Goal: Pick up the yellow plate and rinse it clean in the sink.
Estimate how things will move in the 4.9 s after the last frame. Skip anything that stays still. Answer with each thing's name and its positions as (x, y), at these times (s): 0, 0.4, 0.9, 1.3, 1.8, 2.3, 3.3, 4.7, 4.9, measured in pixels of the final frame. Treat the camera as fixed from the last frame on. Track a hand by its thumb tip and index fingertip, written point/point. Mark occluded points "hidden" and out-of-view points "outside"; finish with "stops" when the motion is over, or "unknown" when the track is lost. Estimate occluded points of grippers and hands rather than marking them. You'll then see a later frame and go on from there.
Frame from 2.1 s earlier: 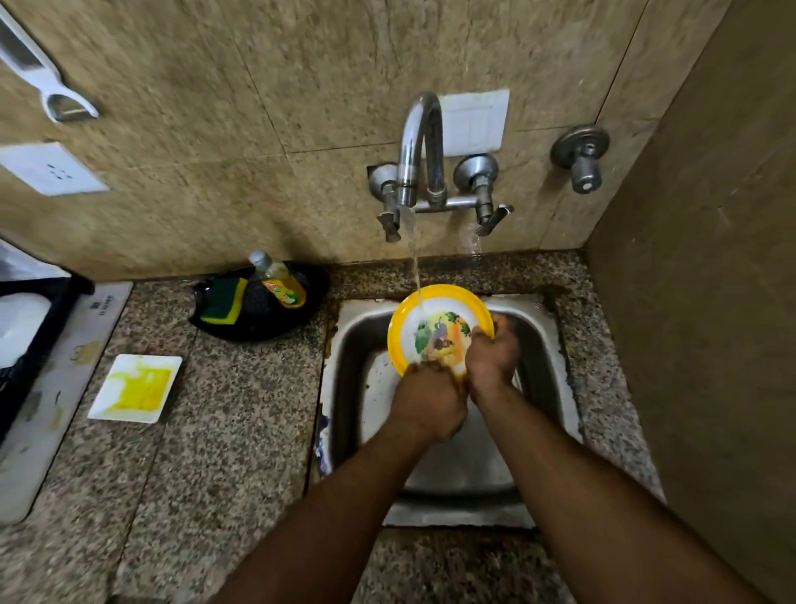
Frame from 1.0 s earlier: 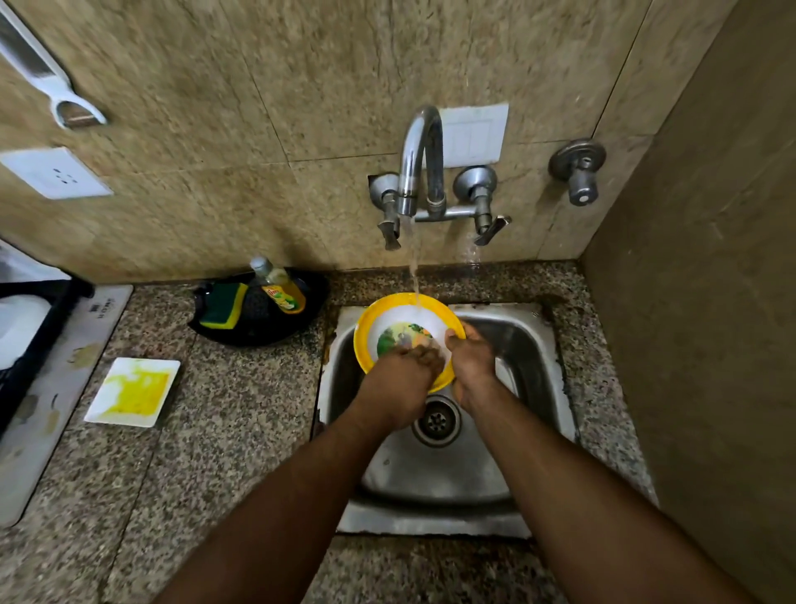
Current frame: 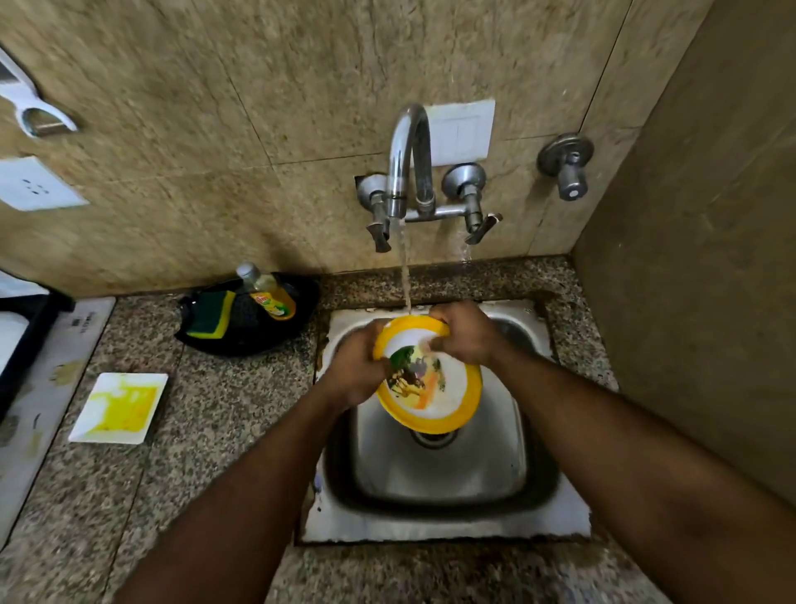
yellow-rimmed round plate: (427, 374) (423, 371) (413, 361) (418, 356) (429, 348) (416, 347) (405, 358) (401, 368) (398, 372)
left hand: (402, 363)/(403, 330) (388, 345)/(393, 337) (377, 355)/(386, 334) (387, 355)/(389, 338) (409, 340)/(401, 356) (356, 331)/(395, 332) (387, 337)/(404, 333) (379, 319)/(398, 320) (374, 326)/(389, 326)
right hand: (423, 348)/(439, 338) (418, 334)/(439, 336) (422, 336)/(427, 323) (414, 317)/(458, 332) (449, 322)/(460, 317) (455, 383)/(446, 362) (396, 322)/(399, 297) (390, 321)/(387, 292) (388, 323)/(382, 300)

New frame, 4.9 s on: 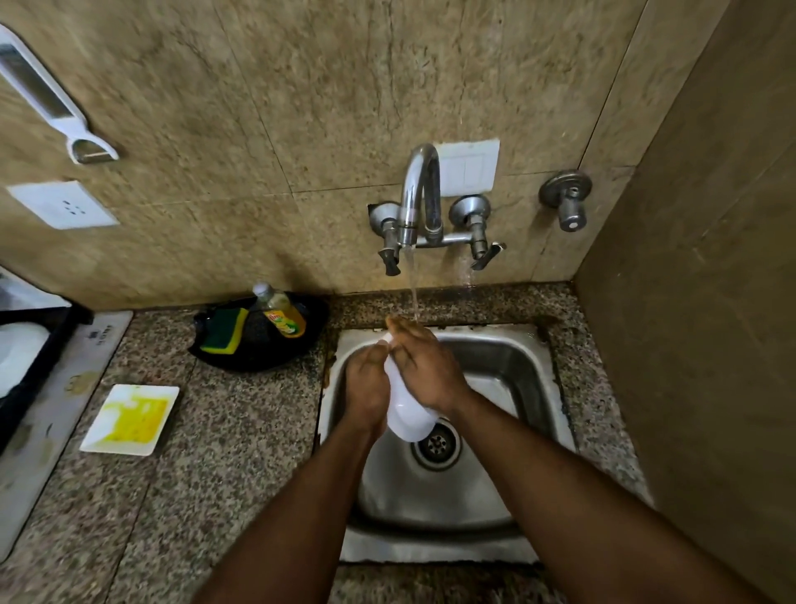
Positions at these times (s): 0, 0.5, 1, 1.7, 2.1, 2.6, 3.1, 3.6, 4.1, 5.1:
yellow-rimmed round plate: (404, 391) (408, 392) (417, 381) (418, 369) (412, 356) (435, 340) (415, 361) (416, 339) (410, 346) (416, 350)
left hand: (383, 346)/(396, 346) (396, 340)/(408, 345) (385, 336)/(405, 352) (393, 331)/(400, 341) (368, 344)/(378, 353) (435, 360)/(412, 331) (393, 327)/(419, 355) (388, 358)/(396, 349) (391, 357)/(400, 348) (379, 361)/(378, 322)
right hand: (396, 343)/(390, 321) (396, 339)/(396, 323) (418, 329)/(417, 333) (445, 319)/(438, 330) (436, 325)/(432, 325) (466, 328)/(460, 325) (413, 360)/(413, 342) (437, 386)/(403, 362) (484, 253)/(493, 262) (450, 340)/(451, 331)

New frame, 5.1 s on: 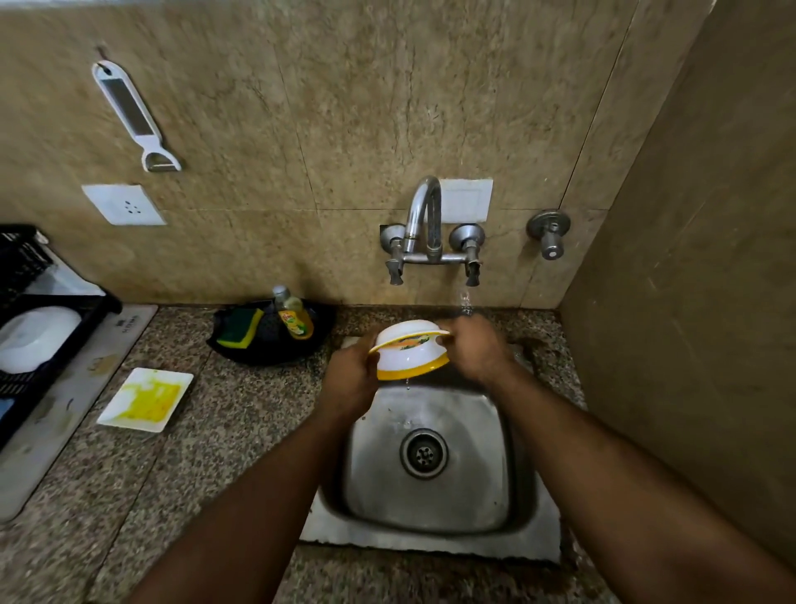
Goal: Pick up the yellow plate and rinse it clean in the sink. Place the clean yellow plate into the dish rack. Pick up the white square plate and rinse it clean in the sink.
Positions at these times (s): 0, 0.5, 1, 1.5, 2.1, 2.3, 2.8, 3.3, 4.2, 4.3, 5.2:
yellow-rimmed round plate: (410, 347) (405, 323) (402, 338) (402, 357) (352, 390) (340, 396) (142, 362) outside outside outside outside
left hand: (378, 354)/(380, 322) (371, 338)/(368, 310) (375, 353)/(375, 326) (364, 367)/(366, 349) (319, 411)/(304, 376) (302, 432)/(273, 390) (37, 394)/(6, 370) outside outside outside (6, 390)/(18, 395)
right hand: (440, 340)/(442, 335) (452, 324)/(438, 287) (451, 337)/(438, 308) (435, 349)/(432, 324) (392, 386)/(386, 380) (378, 393)/(374, 387) (188, 353)/(193, 349) outside outside outside (121, 382)/(116, 381)

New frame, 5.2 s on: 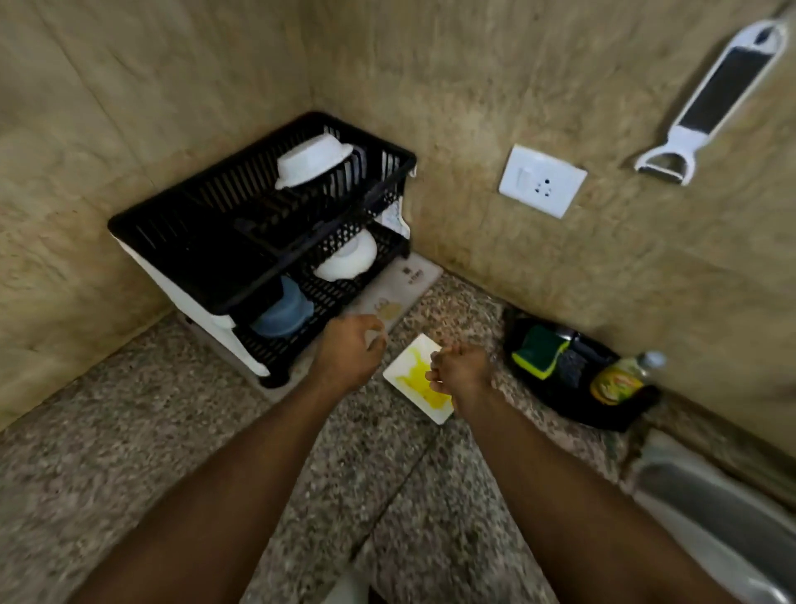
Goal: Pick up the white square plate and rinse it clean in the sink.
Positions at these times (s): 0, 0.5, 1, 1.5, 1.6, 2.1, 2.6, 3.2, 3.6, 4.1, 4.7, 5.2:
white square plate: (423, 377) (431, 379) (572, 472) outside outside outside outside outside outside outside outside outside
left hand: (382, 337)/(375, 338) (409, 386)/(394, 369) (541, 453)/(528, 448) outside outside outside outside outside outside outside/(786, 525) outside outside
right hand: (438, 360)/(439, 361) (461, 409)/(459, 400) (624, 514)/(615, 509) outside outside outside outside outside outside outside outside outside

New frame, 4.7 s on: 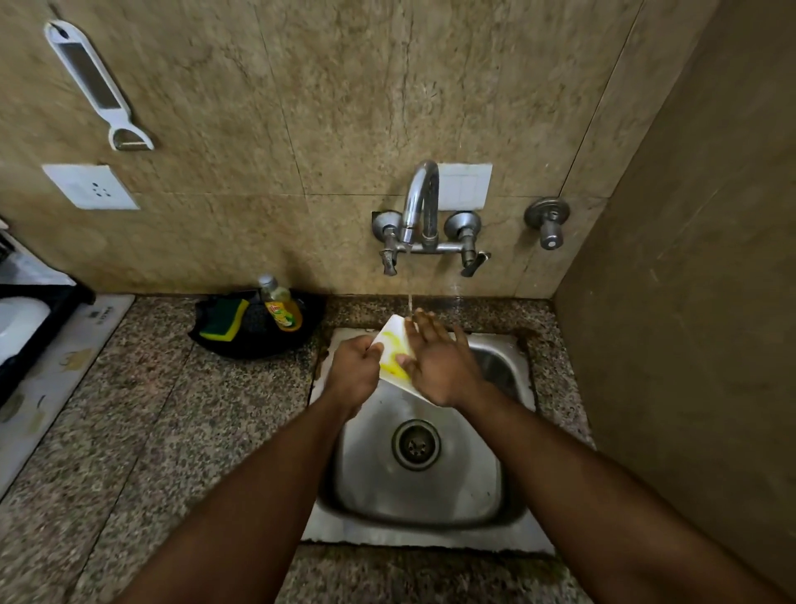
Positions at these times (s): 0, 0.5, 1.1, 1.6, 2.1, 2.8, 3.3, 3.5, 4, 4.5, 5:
white square plate: (404, 357) (415, 364) (417, 356) (415, 338) (432, 335) (423, 336) (421, 327) (422, 339) (429, 334) (429, 326) (423, 317)
left hand: (379, 345)/(389, 355) (382, 333)/(386, 336) (383, 318)/(390, 330) (391, 313)/(387, 309) (432, 333)/(410, 305) (414, 332)/(396, 297) (384, 312)/(389, 314) (402, 309)/(399, 309) (418, 327)/(398, 296) (420, 333)/(409, 302) (406, 326)/(384, 294)
right hand: (399, 351)/(411, 315) (416, 318)/(427, 342) (419, 304)/(432, 328) (429, 300)/(432, 311) (449, 319)/(449, 322) (443, 312)/(439, 315) (438, 320)/(444, 317) (430, 327)/(435, 323) (439, 334)/(445, 331) (441, 326)/(445, 326) (437, 317)/(438, 315)

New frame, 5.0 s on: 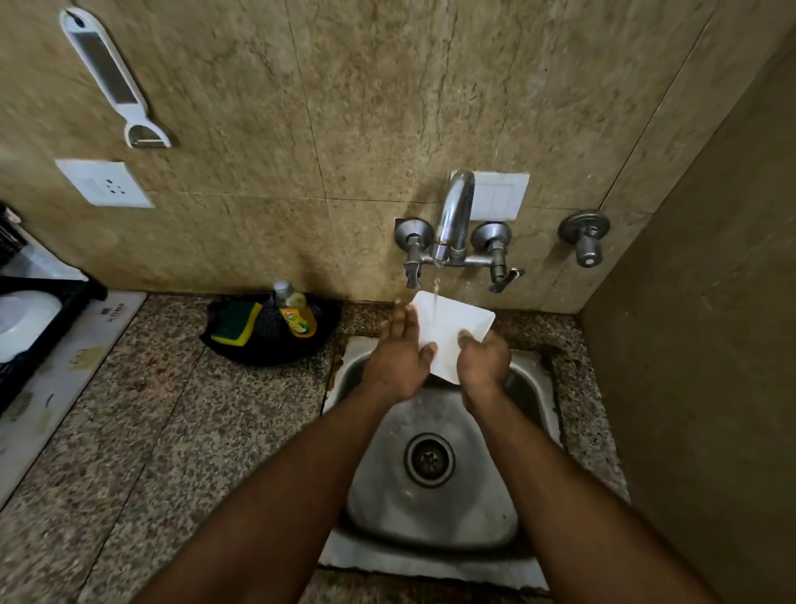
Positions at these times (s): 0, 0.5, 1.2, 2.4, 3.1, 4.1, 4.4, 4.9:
white square plate: (446, 334) (422, 338) (411, 330) (432, 342) (436, 364) (445, 325) (423, 332) (432, 335)
left hand: (428, 343)/(405, 307) (409, 359)/(411, 340) (407, 367)/(397, 348) (412, 305)/(452, 339) (418, 345)/(424, 340) (406, 333)/(407, 324) (402, 352)/(411, 354) (425, 333)/(439, 339)
right hand: (461, 334)/(462, 332) (416, 357)/(436, 322) (409, 361)/(433, 337) (440, 351)/(437, 329) (450, 346)/(466, 317) (463, 320)/(470, 314) (430, 319)/(439, 312) (434, 370)/(426, 357)

